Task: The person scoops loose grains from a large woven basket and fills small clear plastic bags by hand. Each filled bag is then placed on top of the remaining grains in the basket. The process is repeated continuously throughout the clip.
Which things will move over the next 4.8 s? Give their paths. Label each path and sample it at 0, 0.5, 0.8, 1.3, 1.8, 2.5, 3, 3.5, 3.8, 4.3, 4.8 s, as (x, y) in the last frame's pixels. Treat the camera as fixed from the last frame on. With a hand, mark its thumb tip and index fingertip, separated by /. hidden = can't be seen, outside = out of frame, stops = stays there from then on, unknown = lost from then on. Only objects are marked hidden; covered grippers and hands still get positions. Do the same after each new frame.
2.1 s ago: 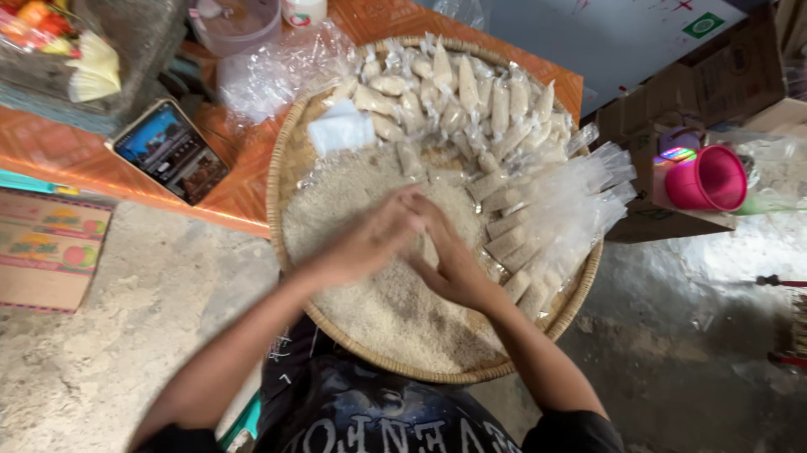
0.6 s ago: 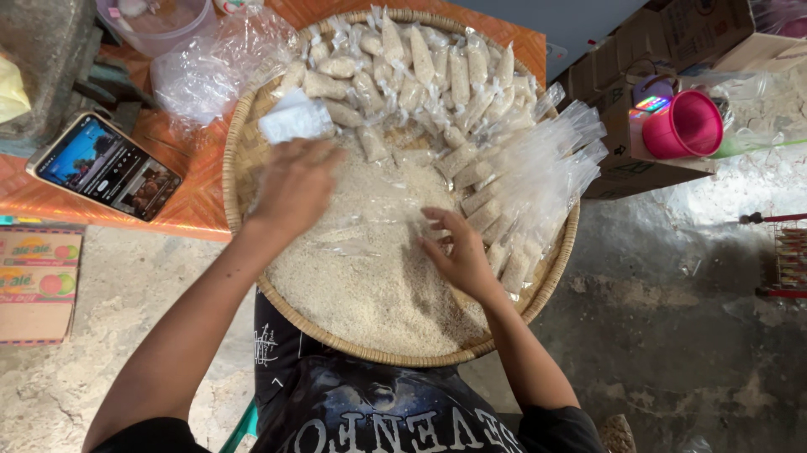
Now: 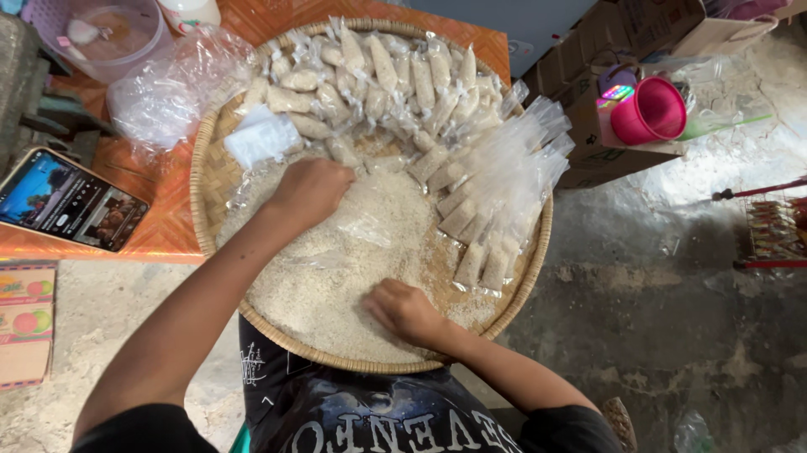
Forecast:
small clear plastic bag: (353, 189) (343, 176) (339, 203) (374, 254) (373, 271) (381, 270) (372, 262) (376, 267) (383, 265) (375, 263) (372, 258)
left hand: (345, 187)/(347, 187) (345, 180)/(346, 178) (349, 208)/(357, 210) (384, 264)/(383, 257) (391, 275)/(388, 263) (391, 278)/(386, 261) (376, 270)/(370, 249) (385, 275)/(384, 255) (385, 276)/(382, 255) (382, 274)/(377, 253) (379, 272)/(371, 250)
right hand: (362, 306)/(368, 304) (424, 228)/(413, 256) (433, 220)/(422, 247) (437, 211)/(429, 234) (432, 195)/(415, 215) (422, 209)/(403, 234) (385, 257)/(386, 279) (426, 208)/(415, 229) (418, 218)/(403, 239) (400, 271)/(392, 264) (425, 231)/(409, 206)

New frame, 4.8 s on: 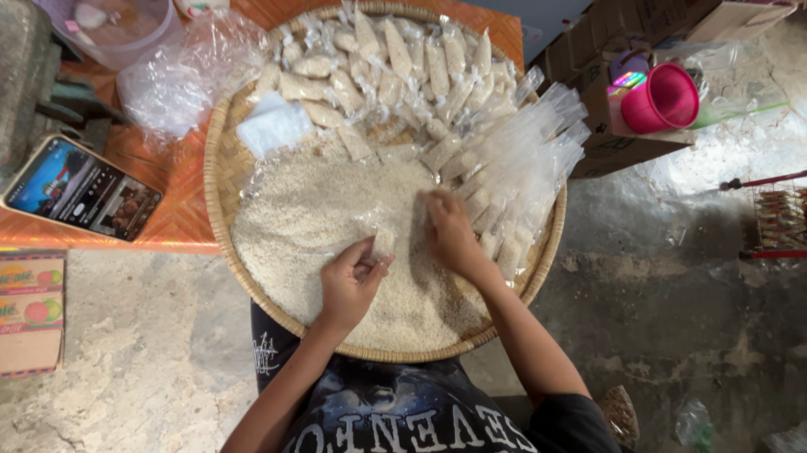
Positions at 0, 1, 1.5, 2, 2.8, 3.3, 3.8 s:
small clear plastic bag: (381, 245) (390, 251) (398, 243) (459, 192) stops
small clear plastic bag: hidden hidden hidden (377, 220) (377, 220) (372, 219) (374, 183)
left hand: (388, 260)/(379, 238) (399, 262)/(394, 237) (395, 261)/(392, 246) (390, 259)/(394, 243) (395, 282)/(407, 274) (359, 218)/(366, 219) (372, 191)/(373, 193)
right hand: (433, 219)/(417, 194) (412, 248)/(408, 241) (417, 243)/(413, 234) (484, 171)/(483, 173) (506, 300)/(498, 283) (378, 318)/(375, 279) (412, 241)/(407, 266)

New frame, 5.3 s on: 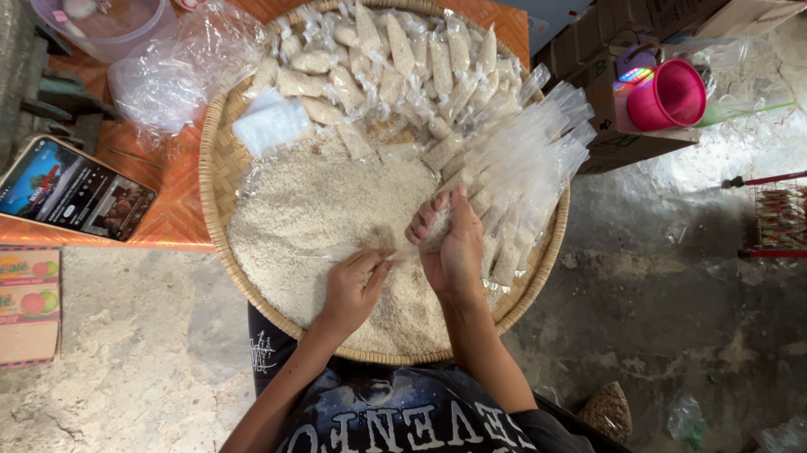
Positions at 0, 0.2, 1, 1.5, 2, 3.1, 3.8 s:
small clear plastic bag: (395, 257) (397, 255) (393, 253) (381, 247) stops
left hand: (391, 260)/(394, 250) (390, 260)/(395, 248) (389, 264)/(393, 247) (378, 258)/(378, 233) stops
right hand: (462, 189)/(442, 206) (464, 189)/(441, 209) (447, 195)/(430, 212) (395, 243)/(396, 268) (445, 190)/(429, 209) (408, 240)/(406, 229) (424, 235)/(418, 234)

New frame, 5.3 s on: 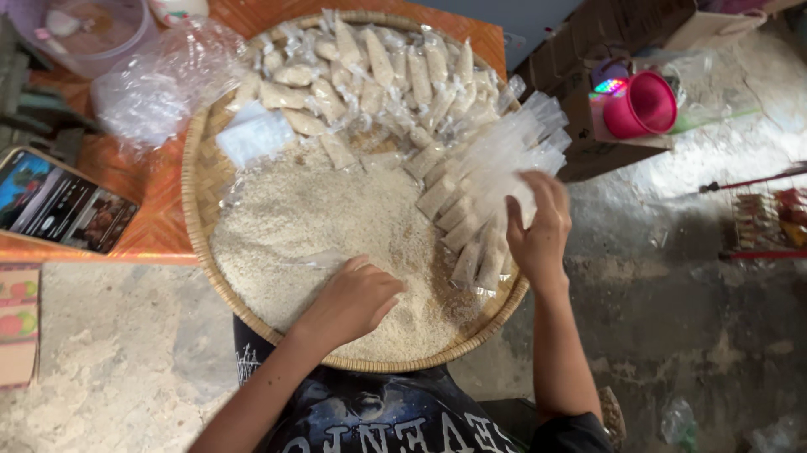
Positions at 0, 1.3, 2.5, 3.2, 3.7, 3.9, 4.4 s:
small clear plastic bag: hidden (341, 203) (366, 256) (360, 241) (362, 245) (362, 245) (370, 242)
left hand: (395, 294)/(404, 284) (344, 191)/(350, 190) (372, 260)/(376, 247) (362, 251)/(361, 233) (368, 255)/(362, 231) stops
right hand: (512, 192)/(519, 178) (422, 209)/(408, 239) (405, 172)/(390, 195) (404, 190)/(393, 216) (382, 236)/(385, 259) (407, 185)/(398, 210) (393, 178)/(381, 202)

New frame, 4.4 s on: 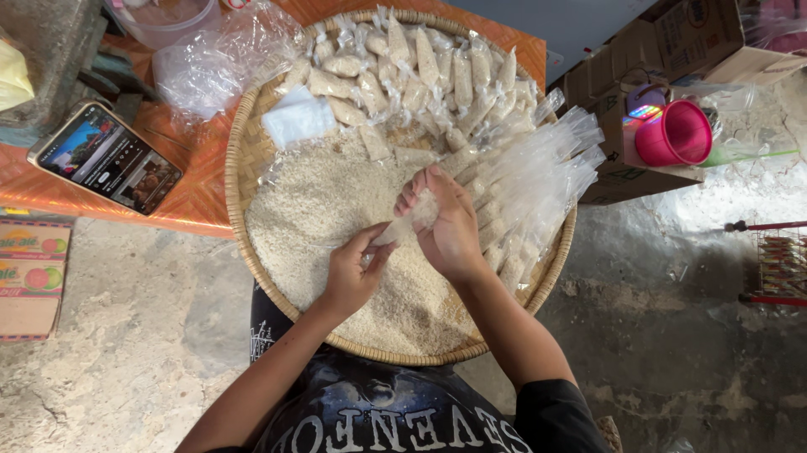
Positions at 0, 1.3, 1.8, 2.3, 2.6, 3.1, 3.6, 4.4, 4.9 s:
small clear plastic bag: (395, 233) (386, 230) (390, 236) (393, 231) (395, 229) (497, 188) (503, 225) hidden hidden
small clear plastic bag: hidden hidden hidden hidden hidden hidden hidden (357, 230) (376, 185)
left hand: (393, 246)/(391, 226) (392, 244)/(388, 221) (397, 246)/(394, 224) (393, 243)/(390, 222) (396, 247)/(392, 227) (398, 246)/(403, 228) (364, 260)/(396, 255) (358, 228)/(342, 227) (400, 165)/(391, 164)
right hand: (431, 169)/(417, 191) (403, 275)/(403, 247) (437, 212)/(426, 216) (432, 238)/(424, 241) (419, 231)/(415, 227) (504, 199)/(513, 197) (538, 211)/(550, 198) (394, 281)/(397, 260) (386, 274)/(389, 280)

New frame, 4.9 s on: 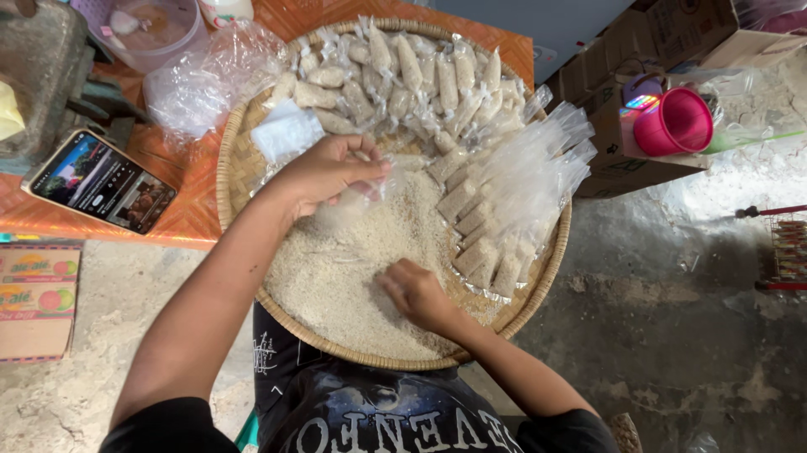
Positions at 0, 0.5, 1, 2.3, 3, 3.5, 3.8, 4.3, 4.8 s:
small clear plastic bag: (363, 191) (396, 241) (388, 260) (367, 249) (378, 250) (389, 245) (387, 243) (373, 240) (371, 245)
left hand: (385, 170)/(377, 170) (394, 241)/(394, 241) (398, 266)/(397, 259) (375, 254)/(373, 247) (384, 259)/(387, 239) (387, 256)/(386, 238) (386, 258)/(385, 237) (366, 248)/(373, 227) (380, 262)/(375, 232)
right hand: (380, 278)/(384, 284) (459, 209)/(446, 234) (469, 187)/(452, 206) (437, 210)/(427, 243) (448, 194)/(434, 215) (430, 192)/(412, 212) (418, 208)/(402, 224) (400, 260)/(399, 256) (408, 226)/(414, 263)

